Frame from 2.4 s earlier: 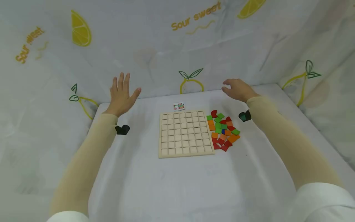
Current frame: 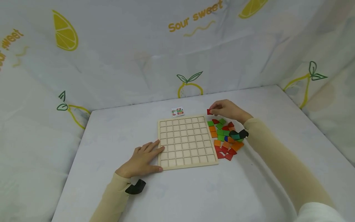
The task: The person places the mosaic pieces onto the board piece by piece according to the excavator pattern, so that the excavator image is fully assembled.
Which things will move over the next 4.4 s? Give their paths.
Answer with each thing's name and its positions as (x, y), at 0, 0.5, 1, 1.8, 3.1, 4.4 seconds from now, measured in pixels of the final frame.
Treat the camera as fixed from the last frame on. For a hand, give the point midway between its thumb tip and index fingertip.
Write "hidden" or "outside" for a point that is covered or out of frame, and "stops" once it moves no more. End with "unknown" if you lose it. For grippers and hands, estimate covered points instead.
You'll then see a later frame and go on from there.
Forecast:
red quarter-circle mosaic piece: (210, 112) (202, 116) (197, 121) (195, 125) stops
right hand: (214, 111) (207, 116) (202, 121) (201, 126) (215, 119) (239, 131)

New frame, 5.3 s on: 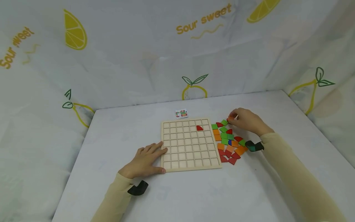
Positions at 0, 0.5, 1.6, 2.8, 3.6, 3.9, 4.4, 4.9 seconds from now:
orange square mosaic piece: (233, 115) (201, 116) (193, 128) stops
red quarter-circle mosaic piece: (220, 125) hidden hidden hidden (218, 123) (218, 121) (202, 116) (186, 124)
right hand: (233, 120) (205, 118) (196, 129) (207, 118) (223, 124) (223, 121) (207, 116) (191, 124)

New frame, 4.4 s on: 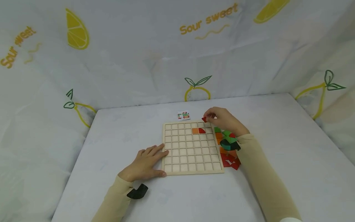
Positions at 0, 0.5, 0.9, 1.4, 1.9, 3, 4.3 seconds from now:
red quarter-circle mosaic piece: (205, 119) (188, 126) (189, 131) stops
green square mosaic piece: (217, 129) (217, 129) (217, 129) (217, 129) (217, 129) (217, 129) (205, 136)
right hand: (210, 119) (193, 126) (192, 130) (192, 131) (195, 128) (222, 124) (209, 135)

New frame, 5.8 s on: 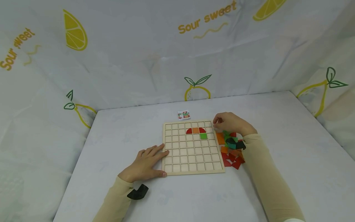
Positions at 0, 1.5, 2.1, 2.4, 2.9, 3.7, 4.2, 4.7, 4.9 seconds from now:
green square mosaic piece: hidden (217, 122) (205, 137) (205, 142) stops
right hand: (219, 126) (219, 122) (209, 140) (207, 144) (207, 145) (224, 129) (230, 131) stops

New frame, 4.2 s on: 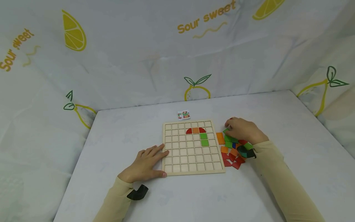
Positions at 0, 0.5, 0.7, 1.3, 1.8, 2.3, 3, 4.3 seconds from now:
green square mosaic piece: (226, 131) (225, 130) (224, 130) (202, 138) (197, 144) stops
green square mosaic piece: (227, 138) (227, 138) (227, 138) (227, 138) (227, 138) (227, 138) hidden (225, 130)
right hand: (230, 131) (228, 130) (228, 130) (208, 139) (202, 148) (202, 148) (217, 132) (228, 131)

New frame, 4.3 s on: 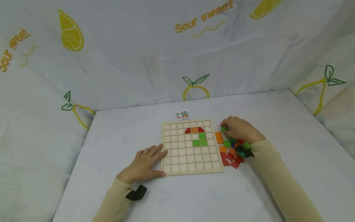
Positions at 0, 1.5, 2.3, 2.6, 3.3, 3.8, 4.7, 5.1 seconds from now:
green square mosaic piece: (224, 129) (189, 143) stops
green square mosaic piece: (227, 144) (227, 144) (227, 144) (227, 144) (227, 144) (226, 140) (224, 134) (213, 128)
right hand: (227, 131) (191, 146) (193, 147) (194, 147) (221, 134) (227, 138) (228, 136) (216, 129)

